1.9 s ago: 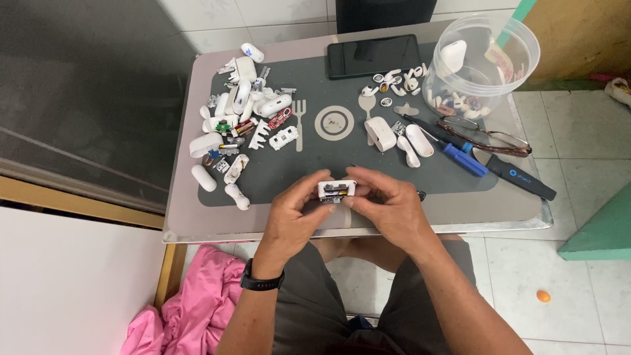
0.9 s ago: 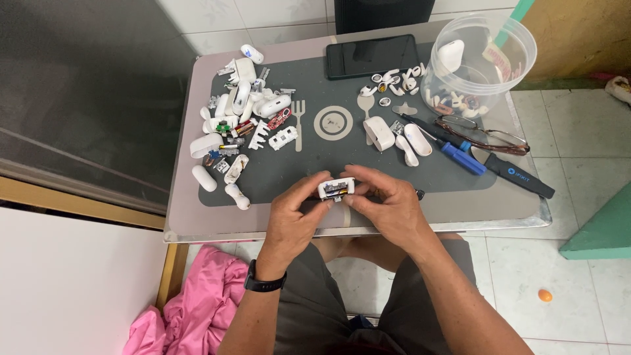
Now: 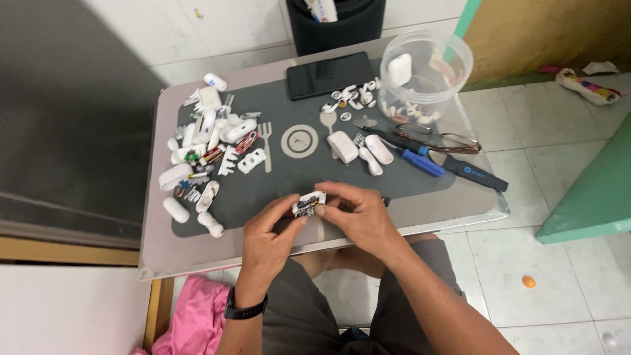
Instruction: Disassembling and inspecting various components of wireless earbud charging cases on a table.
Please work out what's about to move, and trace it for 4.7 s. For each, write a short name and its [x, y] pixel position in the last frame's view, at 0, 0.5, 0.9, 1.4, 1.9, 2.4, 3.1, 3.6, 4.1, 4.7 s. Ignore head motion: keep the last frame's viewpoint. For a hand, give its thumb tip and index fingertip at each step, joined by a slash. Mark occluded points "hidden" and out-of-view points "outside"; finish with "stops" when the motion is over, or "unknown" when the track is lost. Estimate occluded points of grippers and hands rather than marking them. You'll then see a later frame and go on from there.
charging case inner assembly with circuitry: [309, 204] [292, 193] [289, 192] [293, 185] hidden hidden [287, 190] stops
white oval case lid: [380, 149] [380, 149] [380, 149] [378, 151] [381, 150] [405, 145] [328, 193] [333, 184] [337, 187] [340, 193]
small metal hinge: [359, 139] [359, 139] [359, 139] [359, 139] hidden hidden [300, 195] [300, 195] [309, 198] [312, 196]
left hand: [306, 218]/[298, 194] [293, 203]/[291, 189] [291, 201]/[282, 184] [299, 192]/[300, 188] [362, 148]/[359, 149] [361, 135]/[359, 138] [290, 196]/[305, 182] [296, 201]/[299, 179] [312, 203]/[310, 185] [309, 201]/[310, 185]
right hand: [317, 212]/[317, 187] [321, 201]/[314, 193] [348, 207]/[341, 198] [387, 166]/[385, 152] [387, 170]/[387, 166] [407, 156]/[412, 162] [334, 204]/[329, 193] [330, 195]/[330, 180] [336, 197]/[336, 179] [344, 196]/[340, 187]

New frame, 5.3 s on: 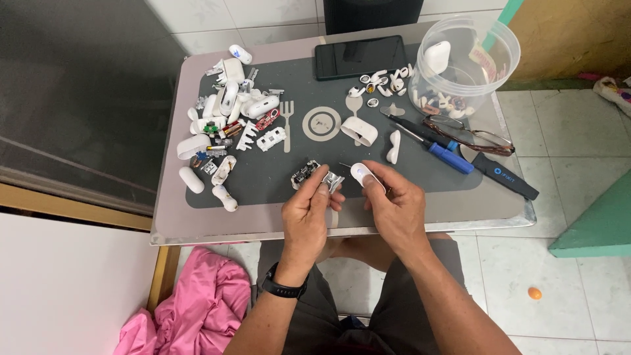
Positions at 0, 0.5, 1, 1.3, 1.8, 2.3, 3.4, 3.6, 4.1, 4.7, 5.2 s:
white oval case lid: [364, 177] [381, 184] [372, 199] [374, 196] [371, 201] [372, 202] stops
small metal hinge: [332, 181] [335, 182] [339, 181] [341, 183] [341, 182] [343, 182] [344, 186] stops
left hand: [322, 189]/[325, 169] [324, 189]/[327, 170] [333, 191]/[332, 172] [335, 192]/[333, 174] [332, 191]/[333, 176] [333, 193]/[335, 177] [333, 190]/[338, 178] [335, 192]/[337, 179] [341, 193]/[339, 182] [342, 196]/[341, 186] [346, 197]/[345, 189]
right hand: [369, 179]/[364, 162] [380, 187]/[363, 172] [346, 201]/[348, 175] [346, 195]/[349, 176] [344, 195]/[350, 172] [346, 196]/[350, 173] [347, 199]/[352, 180] [347, 199]/[353, 182] [349, 198]/[352, 182] [351, 198]/[355, 183] [355, 195]/[353, 171]

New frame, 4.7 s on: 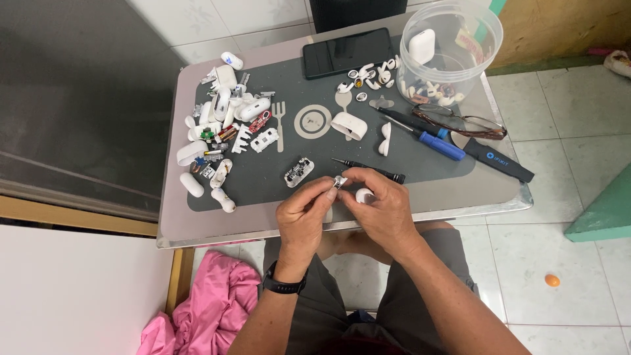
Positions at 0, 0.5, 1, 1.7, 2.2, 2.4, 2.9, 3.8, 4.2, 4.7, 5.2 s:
white oval case lid: [365, 196] [364, 196] [375, 191] [380, 185] [374, 188] [372, 189] [371, 190] [375, 190] [376, 190] [379, 189] [385, 186]
left hand: [333, 191]/[331, 181] [337, 192]/[335, 184] [341, 196]/[333, 177] [335, 193]/[334, 176] [330, 189]/[335, 173] [330, 187]/[336, 173] [325, 187]/[324, 172] [328, 188]/[326, 172] [333, 191]/[327, 175] [336, 189]/[331, 177] [346, 198]/[340, 178]
right hand: [341, 192]/[343, 177] [344, 189]/[340, 165] [351, 187]/[346, 164] [352, 185]/[351, 166] [349, 190]/[343, 181] [346, 189]/[342, 182] [346, 192]/[342, 185] [347, 190]/[344, 183] [348, 188]/[347, 181] [352, 187]/[348, 180] [358, 185]/[354, 174]

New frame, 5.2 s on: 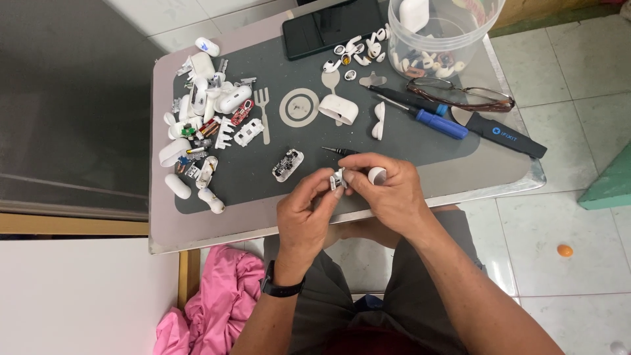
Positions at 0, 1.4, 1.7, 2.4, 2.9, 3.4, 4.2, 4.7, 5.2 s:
white oval case lid: [378, 176] [378, 175] [376, 176] [375, 178] [373, 179] [364, 185] [364, 184] [363, 181] [358, 165]
small metal hinge: [337, 179] [334, 179] [333, 178] [332, 176] [329, 176] [325, 178] [324, 177] [321, 175] [318, 175]
left hand: [337, 191]/[329, 169] [330, 187]/[328, 167] [326, 186]/[326, 164] [328, 183]/[331, 162] [320, 186]/[318, 164] [317, 182]/[320, 167] [317, 183]/[319, 167] [313, 181]/[313, 167] [311, 180]/[307, 165]
right hand: [348, 177]/[343, 165] [346, 177]/[343, 163] [345, 179]/[342, 163] [342, 180]/[340, 163] [342, 182]/[338, 164] [334, 188]/[330, 170] [332, 186]/[326, 180] [333, 187]/[330, 174] [376, 139]/[345, 132]

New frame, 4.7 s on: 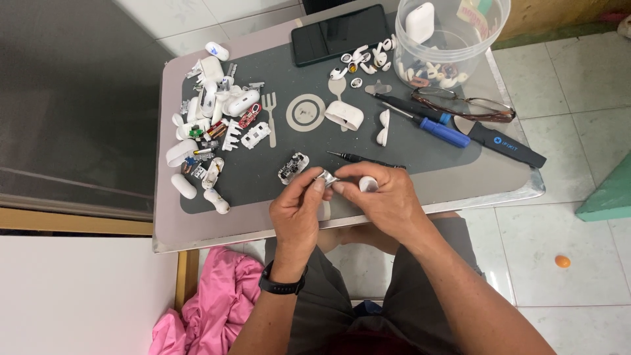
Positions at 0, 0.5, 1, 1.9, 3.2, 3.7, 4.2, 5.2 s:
white oval case lid: [368, 184] [364, 169] [357, 174] [354, 176] [349, 171] [350, 169] [353, 175] [343, 177]
small metal hinge: [326, 178] [323, 179] [333, 176] [340, 178] [348, 172] [349, 171] [352, 179] [340, 180]
left hand: [319, 184]/[319, 170] [317, 183]/[313, 168] [327, 180]/[323, 169] [339, 182]/[341, 166] [347, 173]/[343, 166] [347, 182]/[350, 184] [354, 192]/[347, 173] [333, 184]/[328, 163]
right hand: [338, 190]/[336, 177] [383, 144]/[351, 137] [369, 162]/[351, 142] [360, 169]/[349, 153] [356, 183]/[352, 152] [353, 179]/[351, 151] [358, 176]/[352, 161] [348, 180]/[338, 166]

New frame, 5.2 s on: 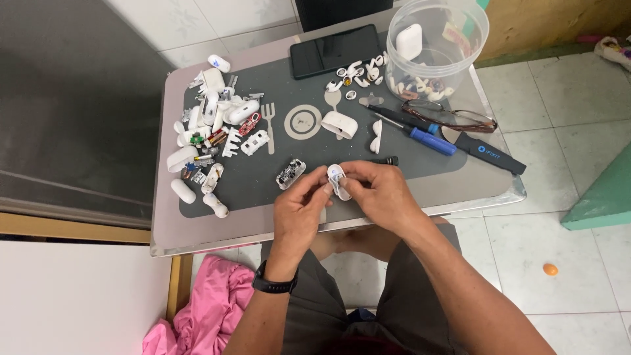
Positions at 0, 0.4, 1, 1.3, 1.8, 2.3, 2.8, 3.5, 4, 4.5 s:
small metal hinge: [335, 184] [338, 184] [341, 187] [339, 184] [341, 184] [340, 183] [339, 177] [338, 175] [335, 174] [336, 166]
left hand: [328, 188]/[324, 168] [339, 193]/[330, 169] [339, 191]/[334, 171] [338, 191]/[332, 171] [336, 186]/[331, 169] [336, 185]/[328, 166] [336, 181]/[333, 173] [336, 181]/[336, 174] [339, 180]/[334, 166] [332, 170]/[331, 160]
right hand: [343, 184]/[333, 171] [344, 189]/[334, 174] [344, 189]/[335, 171] [346, 188]/[334, 175] [351, 190]/[338, 164] [352, 187]/[336, 163] [348, 187]/[341, 161] [346, 184]/[341, 157] [351, 180]/[343, 154] [355, 177]/[348, 152]

